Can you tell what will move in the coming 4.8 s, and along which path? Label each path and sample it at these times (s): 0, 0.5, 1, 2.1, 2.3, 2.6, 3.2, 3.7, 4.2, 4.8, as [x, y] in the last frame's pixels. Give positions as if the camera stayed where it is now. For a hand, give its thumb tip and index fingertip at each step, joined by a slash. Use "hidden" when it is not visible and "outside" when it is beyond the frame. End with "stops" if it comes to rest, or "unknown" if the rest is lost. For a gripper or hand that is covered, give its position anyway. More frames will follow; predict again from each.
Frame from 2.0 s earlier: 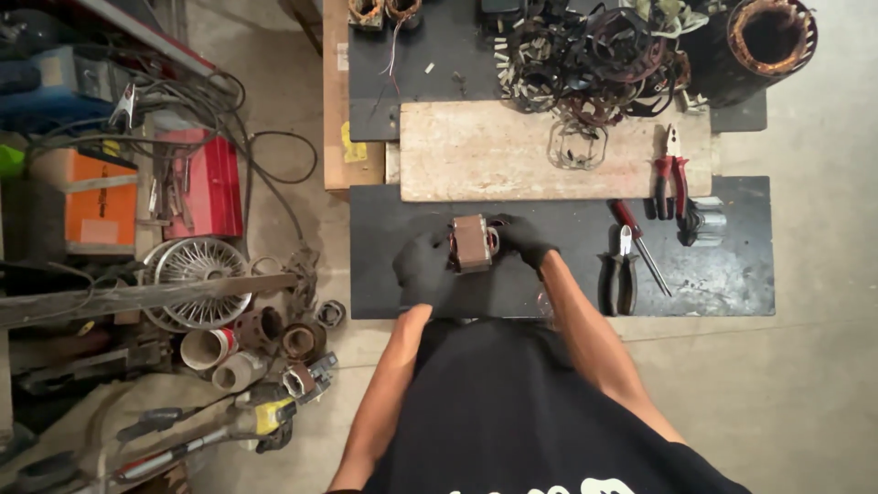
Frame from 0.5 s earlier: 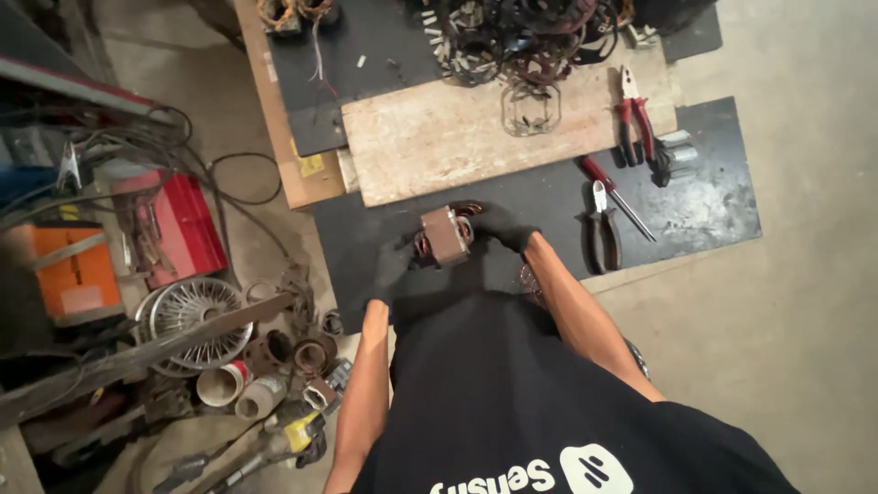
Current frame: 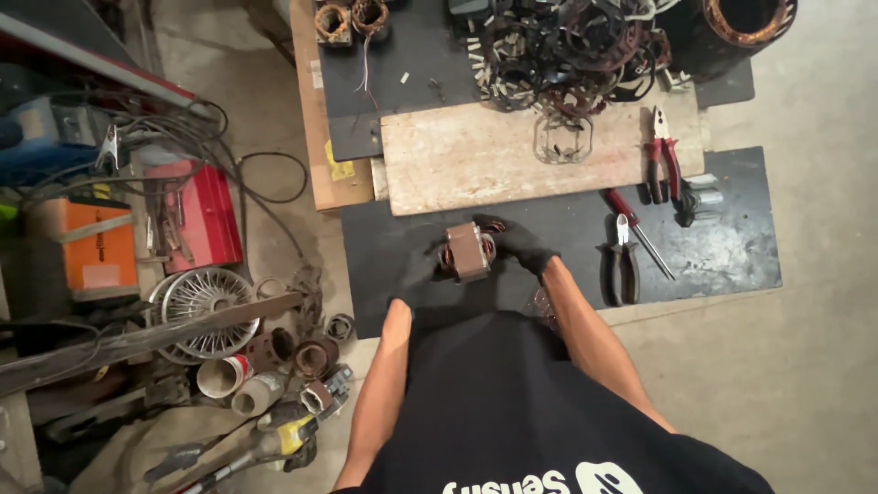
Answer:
coil of copper wire: [491, 225] [539, 237] [550, 236] [528, 203] [534, 193] [548, 190] [574, 212] [558, 242] [532, 231] [552, 224]
left hand: [439, 233]/[447, 235] [436, 258]/[430, 246] [495, 262]/[479, 247] [504, 225]/[516, 208] [549, 208]/[543, 192] [564, 195]/[555, 202] [594, 208]/[573, 212] [571, 227]/[547, 232] [528, 237]/[519, 240] [557, 232]/[553, 221]
right hand: [476, 236]/[475, 219] [546, 238]/[562, 210] [672, 334]/[660, 331] [595, 186]/[595, 180] [580, 167]/[574, 177] [594, 176]/[588, 176] [579, 200]/[583, 211] [584, 217]/[589, 232] [649, 214]/[662, 255] [580, 231]/[600, 250]

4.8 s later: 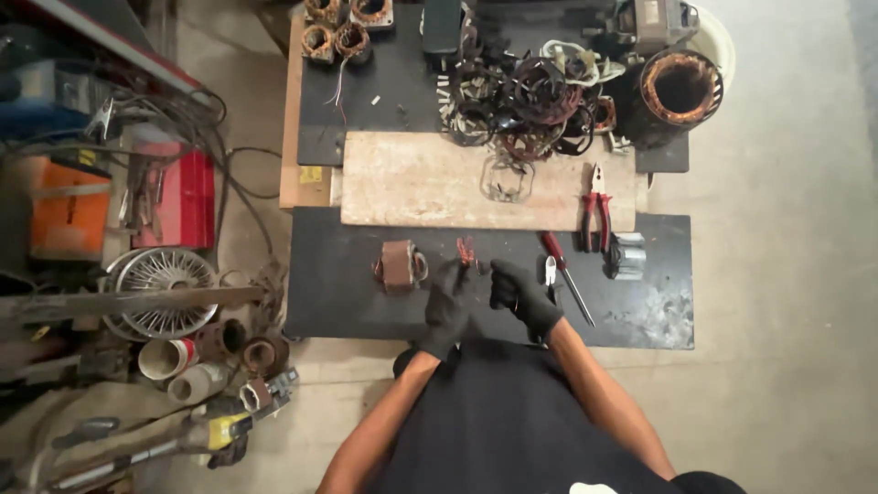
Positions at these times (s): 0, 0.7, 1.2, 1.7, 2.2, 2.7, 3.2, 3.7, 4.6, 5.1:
coil of copper wire: [466, 255] [483, 265] [487, 267] [481, 269] [470, 257] [458, 250] [468, 266] [480, 266] [471, 264] [472, 261]
left hand: [472, 264]/[470, 253] [496, 265]/[480, 239] [484, 284]/[481, 265] [492, 264]/[481, 219] [469, 249]/[475, 242] [460, 233]/[452, 235] [470, 239]/[469, 252] [482, 239]/[480, 247] [471, 227]/[471, 251] [473, 226]/[472, 248]
right hand: [487, 265]/[502, 286] [488, 240]/[486, 251] [494, 247]/[484, 258] [500, 240]/[497, 259] [479, 245]/[472, 243] [468, 234]/[469, 244] [472, 245]/[471, 255] [492, 243]/[487, 235] [500, 231]/[499, 220] [474, 230]/[469, 241]

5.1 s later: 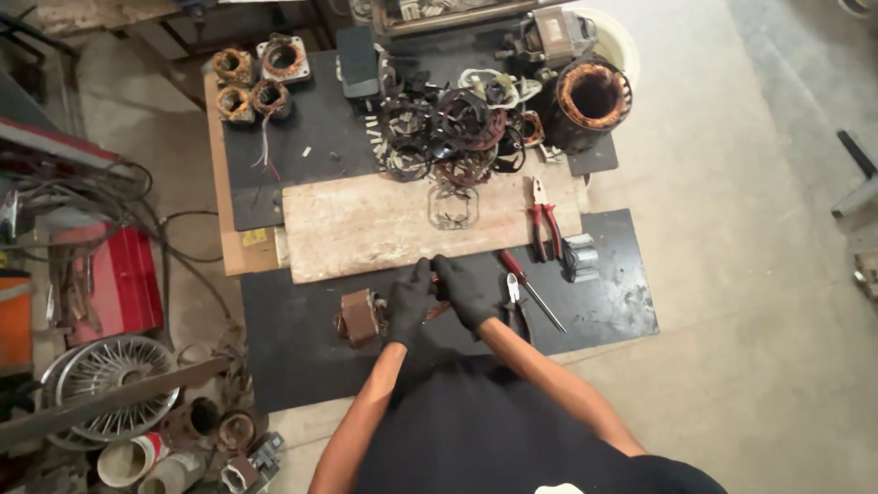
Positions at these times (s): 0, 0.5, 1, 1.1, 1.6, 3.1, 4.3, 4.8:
coil of copper wire: [435, 292] [420, 284] [427, 285] [431, 294] [440, 287] [431, 294] [411, 308] [421, 324]
left hand: [429, 258]/[433, 278] [406, 251]/[419, 271] [424, 280]/[395, 266] [424, 273]/[406, 267] [437, 265]/[423, 274] [417, 334]/[401, 331] [416, 322]/[407, 318] [426, 330]/[420, 339]
right hand: [431, 262]/[428, 274] [433, 247]/[423, 251] [424, 258]/[419, 276] [425, 263]/[424, 279] [443, 262]/[436, 260] [442, 276]/[444, 288] [436, 297]/[431, 303] [441, 325]/[438, 324]

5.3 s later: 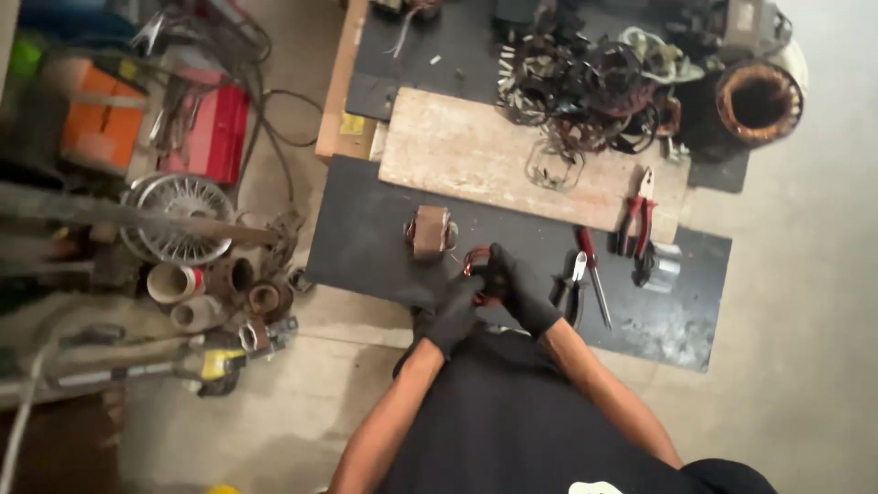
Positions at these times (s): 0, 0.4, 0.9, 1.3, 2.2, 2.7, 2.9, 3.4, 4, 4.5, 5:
coil of copper wire: [479, 272] [480, 292] [487, 279] [487, 281] [490, 259] [504, 255] [504, 261] [501, 264] [502, 258] [496, 266] [517, 271]
left hand: [484, 274]/[487, 281] [472, 282]/[470, 289] [468, 272]/[475, 275] [489, 296]/[495, 286] [475, 247]/[485, 260] [482, 253]/[487, 263] [487, 255]/[488, 261] [493, 262]/[491, 269] [491, 258]/[495, 250] [461, 263]/[477, 259] [508, 272]/[505, 277]
right hand: [493, 245]/[491, 262] [474, 265]/[477, 280] [507, 254]/[514, 268] [498, 254]/[505, 268] [499, 285]/[497, 266] [523, 257]/[526, 256] [527, 264]/[527, 264] [537, 278]/[534, 265] [525, 283]/[517, 270] [535, 261]/[539, 241] [529, 261]/[521, 272]

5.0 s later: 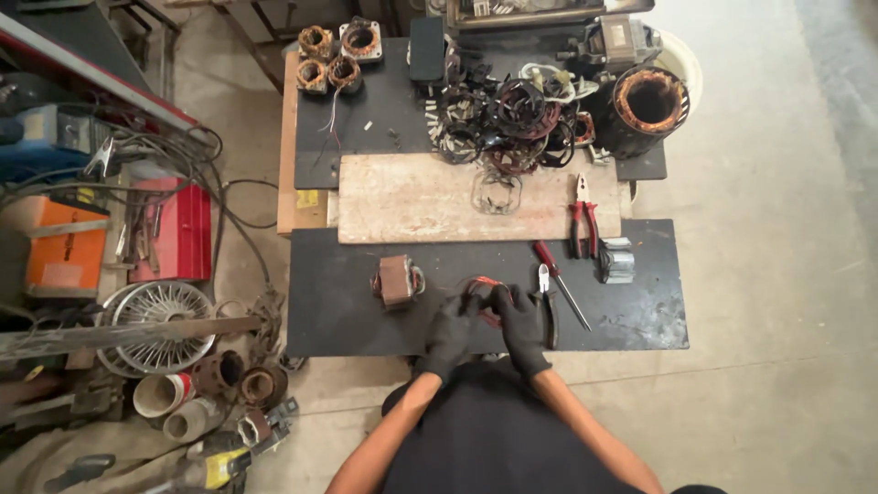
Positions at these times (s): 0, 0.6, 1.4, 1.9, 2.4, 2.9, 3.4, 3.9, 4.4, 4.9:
coil of copper wire: [484, 298] [477, 290] [486, 272] [486, 262] [490, 263] [497, 273] [490, 262] [482, 251] [483, 251] [474, 252]
left hand: [477, 301]/[477, 306] [453, 269]/[453, 251] [471, 248]/[472, 254] [471, 244]/[470, 255] [463, 243]/[477, 250] [497, 241]/[484, 238] [495, 231]/[487, 246] [475, 223]/[482, 243] [470, 223]/[473, 241] [451, 212]/[468, 236]
right hand: [491, 285]/[488, 298] [475, 295]/[481, 288] [514, 257]/[501, 257] [496, 254]/[486, 259] [496, 249]/[489, 256] [493, 249]/[487, 252] [492, 236]/[499, 243] [499, 223]/[485, 243] [499, 227]/[482, 241] [491, 258]/[486, 251]

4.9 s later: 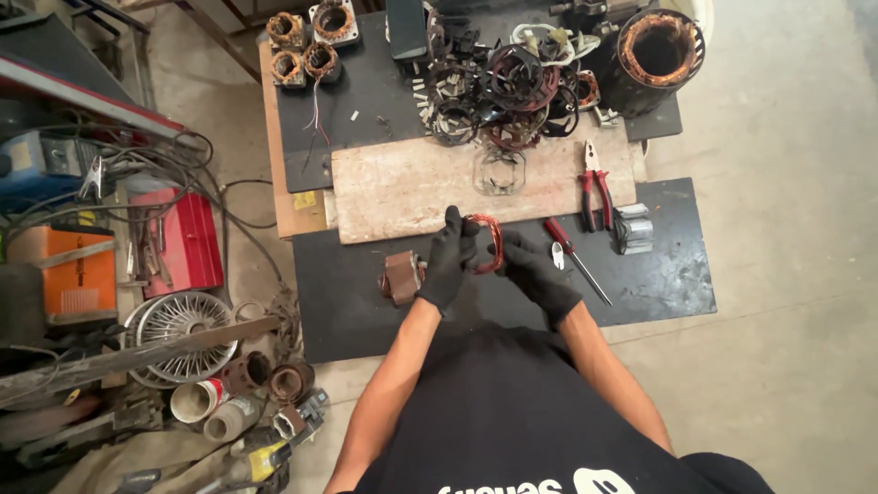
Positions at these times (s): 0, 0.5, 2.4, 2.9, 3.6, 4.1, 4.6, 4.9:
coil of copper wire: [483, 244] [476, 257] [488, 251] [487, 252] [484, 249] [478, 251] [478, 266] [484, 284]
left hand: [454, 205]/[475, 229] [459, 214]/[453, 246] [473, 220]/[460, 219] [506, 236]/[499, 239] [496, 242]/[493, 241] [497, 233]/[487, 240] [474, 250]/[469, 253] [485, 260]/[477, 267]
right hand: [501, 248]/[495, 241] [490, 257]/[488, 259] [492, 238]/[492, 226] [502, 243]/[500, 224] [497, 249]/[500, 245] [483, 253]/[491, 237] [477, 263]/[480, 271] [482, 269]/[484, 248]

